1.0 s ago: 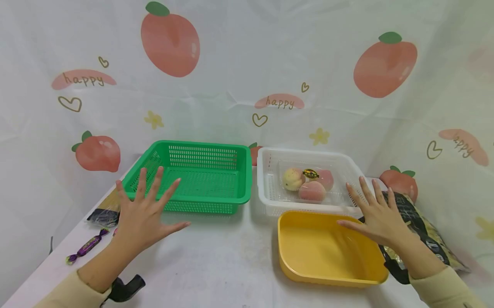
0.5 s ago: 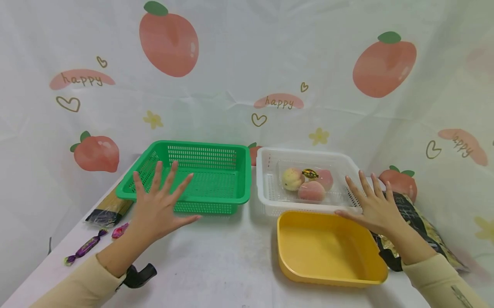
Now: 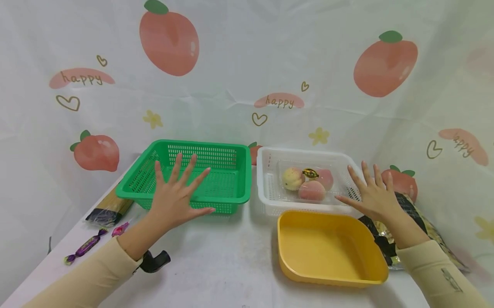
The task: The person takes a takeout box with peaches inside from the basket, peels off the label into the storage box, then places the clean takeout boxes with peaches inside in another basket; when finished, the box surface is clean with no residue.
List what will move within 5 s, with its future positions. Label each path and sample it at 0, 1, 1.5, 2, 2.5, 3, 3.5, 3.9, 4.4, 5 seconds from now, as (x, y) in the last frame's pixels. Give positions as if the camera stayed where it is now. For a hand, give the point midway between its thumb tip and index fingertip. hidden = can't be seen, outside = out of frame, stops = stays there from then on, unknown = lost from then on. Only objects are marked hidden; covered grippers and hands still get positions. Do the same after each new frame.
left hand: (207, 191) (241, 172) unknown
right hand: (344, 181) (362, 150) unknown

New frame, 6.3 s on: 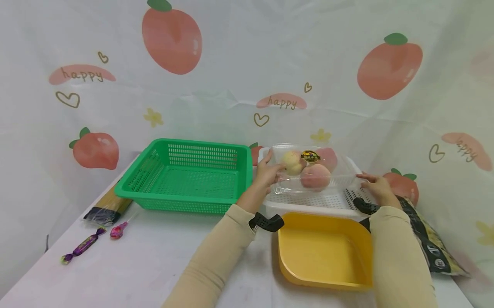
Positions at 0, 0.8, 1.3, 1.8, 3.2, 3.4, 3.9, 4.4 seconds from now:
clear plastic box of peaches: (311, 170) (297, 168) (287, 175) (273, 190) (236, 257) (233, 260) stops
black and gold label sticker: (310, 156) (294, 156) (282, 160) (268, 175) (233, 240) stops
left hand: (276, 156) (257, 157) (241, 162) (221, 177) (184, 238) stops

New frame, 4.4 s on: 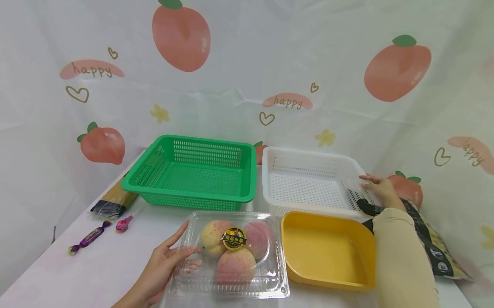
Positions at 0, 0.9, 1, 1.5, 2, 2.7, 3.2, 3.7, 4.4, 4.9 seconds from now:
left hand: (186, 236) (186, 230) (187, 230) (192, 224) (204, 214) (208, 221) (209, 217) stops
right hand: (362, 182) (360, 178) (358, 176) (346, 172) (336, 175) (308, 177) (273, 186) (245, 202) (226, 227) (226, 229)

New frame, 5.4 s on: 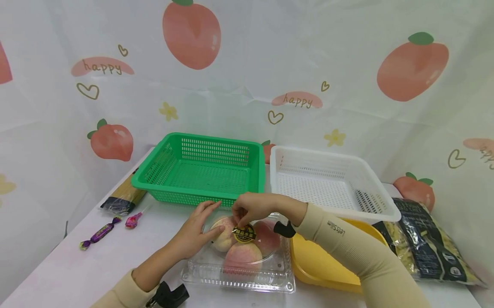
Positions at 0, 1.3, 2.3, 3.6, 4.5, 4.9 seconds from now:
black and gold label sticker: (245, 234) (244, 232) (259, 213) (302, 223) (322, 240) (322, 242)
right hand: (237, 228) (243, 227) (260, 209) (304, 222) (321, 235) (322, 239)

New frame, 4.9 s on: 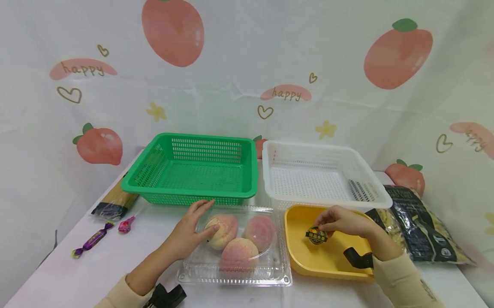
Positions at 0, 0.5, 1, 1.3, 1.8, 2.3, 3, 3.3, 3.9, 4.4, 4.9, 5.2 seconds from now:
right hand: (316, 231) (316, 233) (316, 232) (318, 226) (316, 211) (298, 176) (265, 150) (255, 144) (245, 133) (245, 137) (243, 150) (247, 152)

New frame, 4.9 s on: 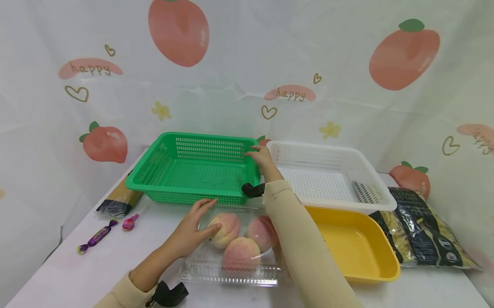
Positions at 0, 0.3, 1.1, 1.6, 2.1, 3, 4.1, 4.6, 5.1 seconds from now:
clear plastic box of peaches: (240, 244) (240, 244) (240, 244) (240, 244) (239, 244) (232, 249) (190, 235) (182, 204) (190, 171)
left hand: (217, 213) (217, 214) (203, 216) (197, 237) (196, 235) (187, 238) (124, 241) (116, 208) (133, 168)

